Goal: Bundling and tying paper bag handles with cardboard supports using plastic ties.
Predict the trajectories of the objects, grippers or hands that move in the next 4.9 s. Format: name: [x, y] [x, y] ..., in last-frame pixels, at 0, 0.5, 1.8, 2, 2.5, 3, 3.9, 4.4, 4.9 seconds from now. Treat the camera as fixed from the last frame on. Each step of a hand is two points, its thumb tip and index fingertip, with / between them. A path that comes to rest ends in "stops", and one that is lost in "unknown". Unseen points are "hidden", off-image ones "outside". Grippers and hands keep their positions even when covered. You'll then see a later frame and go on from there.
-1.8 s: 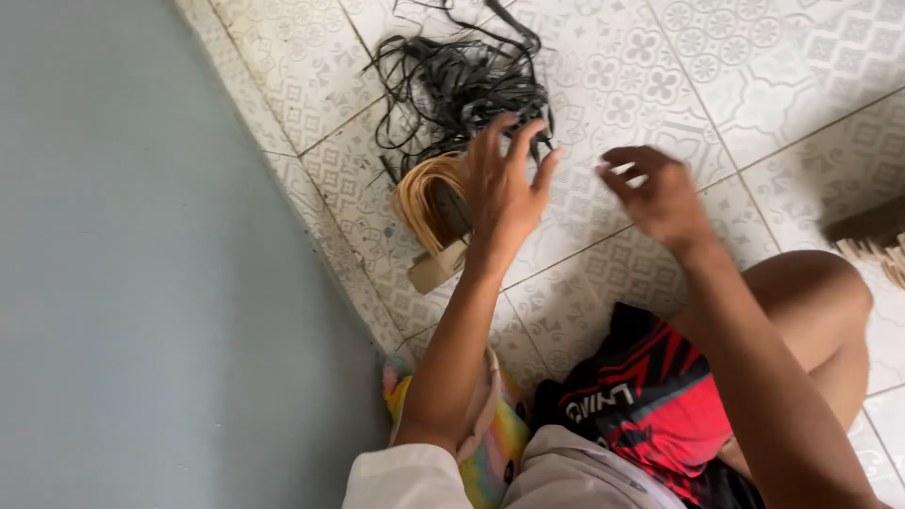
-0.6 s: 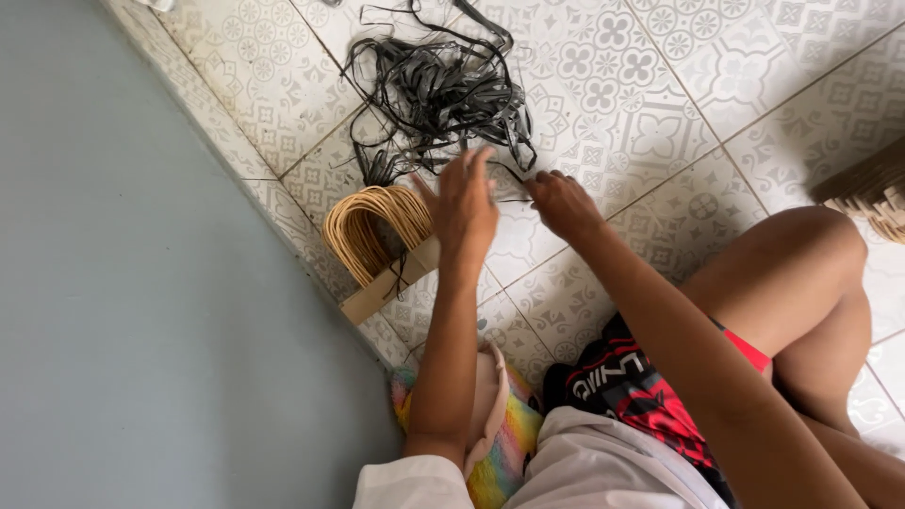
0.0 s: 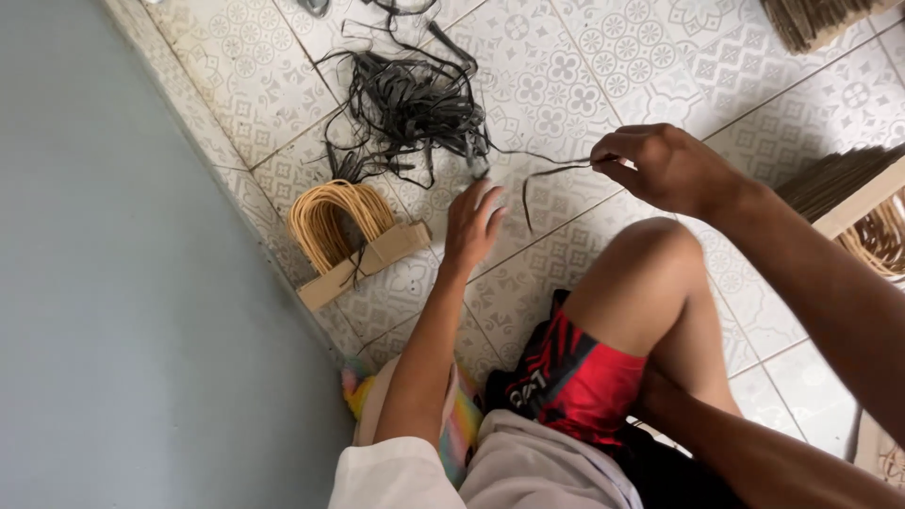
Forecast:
black plastic tie strand: [559, 161] [598, 128] [591, 112] [572, 175] [649, 121] [616, 142] [604, 181] [559, 163] [578, 166]
tangle of black plastic ties: [413, 105] [413, 105] [413, 105] [413, 105] [413, 105] [429, 139] [406, 132] stops
left hand: [506, 208]/[504, 188] [501, 243]/[490, 220] [455, 121]/[441, 84] [542, 160]/[551, 123] [449, 177]/[449, 145] [483, 189]/[478, 158] [577, 188]/[576, 186] [518, 177]/[509, 171] [408, 204]/[389, 139]
right hand: [602, 168]/[602, 161] [651, 181]/[642, 158] [631, 165]/[636, 135] [618, 196]/[617, 158] [710, 139]/[721, 127] [700, 152]/[709, 135] [653, 168]/[647, 157] [673, 148]/[668, 159] [636, 171]/[631, 161]

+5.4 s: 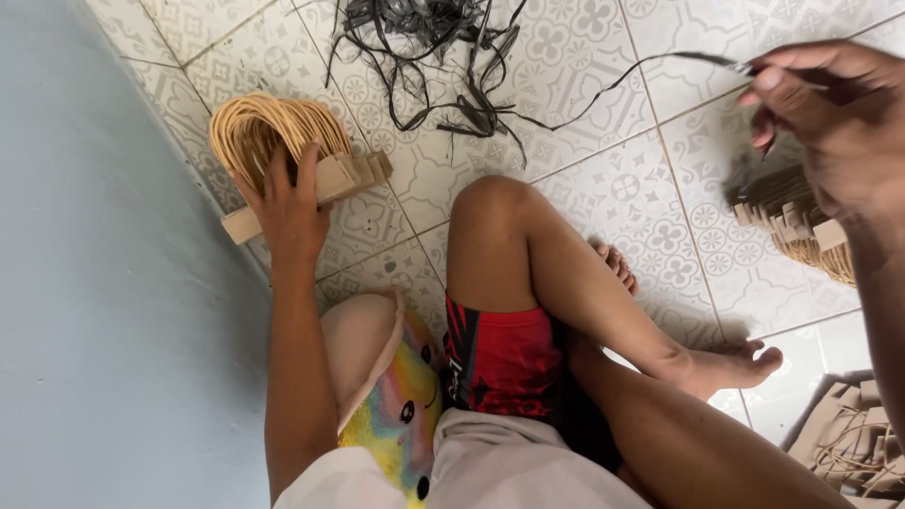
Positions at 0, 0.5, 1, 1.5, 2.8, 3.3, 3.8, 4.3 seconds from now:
black plastic tie strand: [665, 57] [657, 34] [663, 12] outside [662, 81] [658, 66] [655, 103] [637, 118]
tied bundle of paper handles: [290, 163] [255, 132] [284, 160] [282, 185] [359, 208] stops
left hand: [329, 206]/[313, 142] [311, 187]/[290, 103] [318, 210]/[321, 150] [342, 249]/[323, 160] [594, 48]/[595, 56] [594, 64]/[587, 59] [620, 120]/[624, 146] [594, 125]/[610, 112]
right hand: [767, 76]/[769, 63] [800, 45]/[802, 23] [804, 23]/[800, 11] [793, 0]/outside [770, 127]/[847, 0] [721, 90]/[690, 117] [684, 122]/[693, 75] [675, 137]/[657, 145]

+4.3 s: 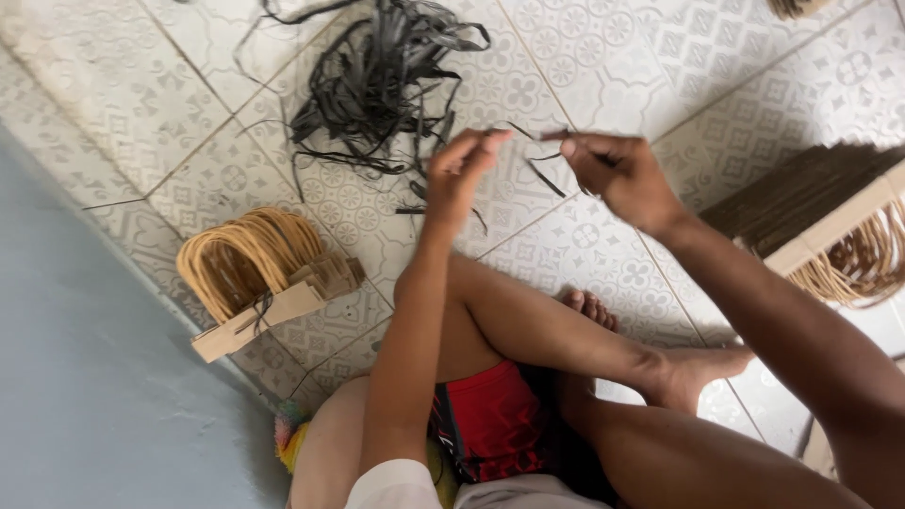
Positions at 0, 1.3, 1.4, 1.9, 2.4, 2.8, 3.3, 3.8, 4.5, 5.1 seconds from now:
black plastic tie strand: [529, 134] [544, 143] [545, 141] [544, 164] [553, 159] [555, 166] [578, 179] [580, 172] [548, 127] [511, 111]
left hand: [494, 146]/[506, 132] [536, 155]/[526, 167] [523, 157]/[518, 174] [533, 149]/[543, 137] [535, 153]/[546, 152] [548, 165]/[544, 169] [560, 180]/[578, 177] [567, 176]/[571, 175] [481, 115]/[487, 122] [362, 32]/[356, 34]
right hand: [564, 146]/[552, 155] [571, 138]/[573, 146] [581, 128]/[585, 142] [542, 186]/[559, 218] [566, 161]/[569, 171] [555, 180]/[591, 194] [572, 182]/[612, 210] [587, 178]/[612, 194] [622, 150]/[616, 145] [648, 174]/[640, 170]

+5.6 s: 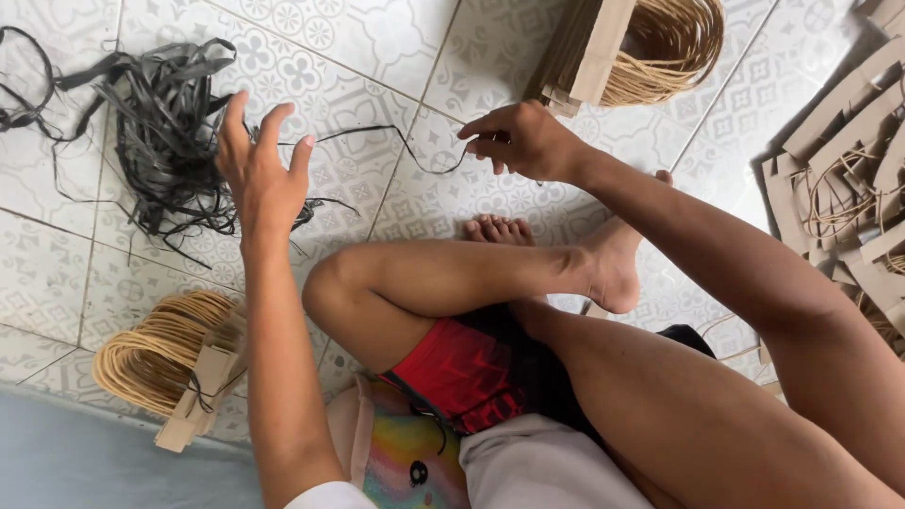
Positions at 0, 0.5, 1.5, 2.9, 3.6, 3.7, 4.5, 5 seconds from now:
black plastic tie strand: [396, 130] [402, 134] [350, 84] stops
tangle of black plastic ties: [167, 141] [167, 141] [133, 148] [180, 94] stops
untied stack of paper handles: [622, 45] [622, 45] [622, 45] outside outside outside outside outside
left hand: [312, 143]/[293, 110] [318, 177]/[318, 146] [203, 153]/[191, 118] [546, 36]/outside outside outside [456, 179]/[456, 136] [458, 176]/[457, 140]
right hand: [476, 156]/[464, 143] [512, 144]/[497, 127] [684, 47]/outside [600, 44]/[601, 29] [577, 22]/[581, 18] [568, 19]/[577, 15] outside outside

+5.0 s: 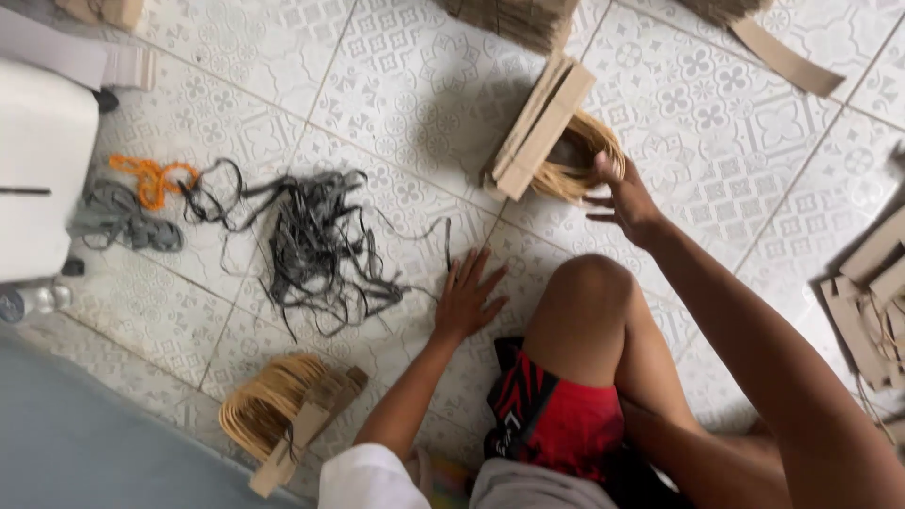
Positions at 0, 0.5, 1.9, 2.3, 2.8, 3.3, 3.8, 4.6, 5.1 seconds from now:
untied stack of paper handles: [552, 139] [584, 166] stops
paper handle with cardboard strip: hidden hidden outside outside outside outside [817, 410] outside outside
paper handle with cardboard strip: hidden hidden hidden hidden outside outside [832, 395] [897, 467] outside
left hand: [508, 294]/[507, 266] [550, 242]/[554, 234] outside outside outside outside outside/[865, 398] outside outside
right hand: [600, 147]/[612, 154] [777, 288]/[771, 275] outside outside outside outside outside [849, 438]/outside [867, 436]/outside

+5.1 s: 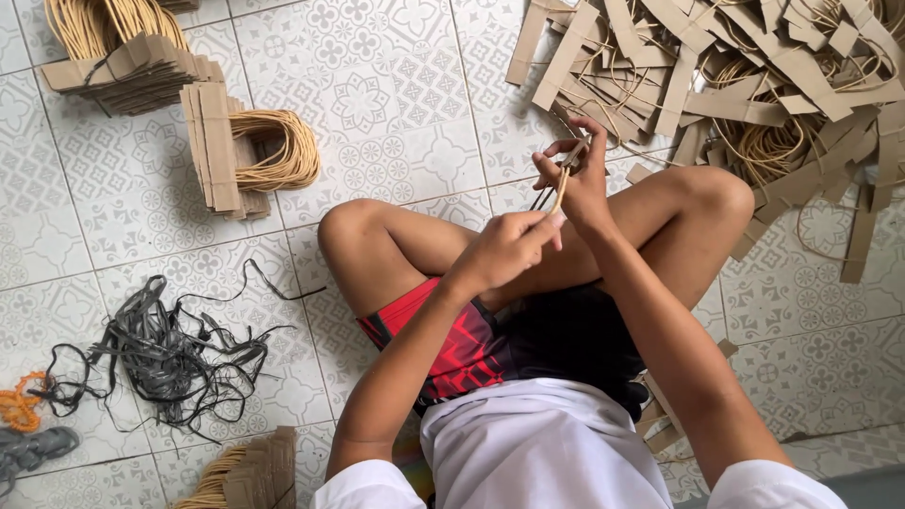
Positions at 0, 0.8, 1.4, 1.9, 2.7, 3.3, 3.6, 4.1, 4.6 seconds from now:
paper handle with cardboard strip: [554, 195] [495, 183] [467, 97] [513, 209] [502, 155] [487, 153] [463, 121] [509, 98] [517, 113]
paper handle with cardboard strip: [566, 178] [504, 185] hidden hidden hidden hidden hidden hidden hidden
paper handle with cardboard strip: hidden [590, 122] [630, 104] [535, 180] hidden hidden hidden hidden hidden
paper handle with cardboard strip: hidden hidden hidden hidden [624, 17] [631, 44] [644, 22] [522, 112] hidden
left hand: [557, 222]/[553, 256] [490, 168]/[486, 202] [483, 113]/[480, 159] [533, 131]/[532, 194] [486, 112]/[487, 150] [461, 109]/[469, 144] [447, 71]/[460, 110] [501, 76]/[520, 88] [474, 66]/[499, 76]
right hand: [538, 156]/[576, 120] [596, 138]/[597, 131] [633, 127]/[617, 130] [548, 169]/[528, 137] [589, 109]/[587, 96] [630, 104]/[629, 98] [645, 62]/[648, 53] [523, 144]/[528, 131] [618, 73]/[639, 58]

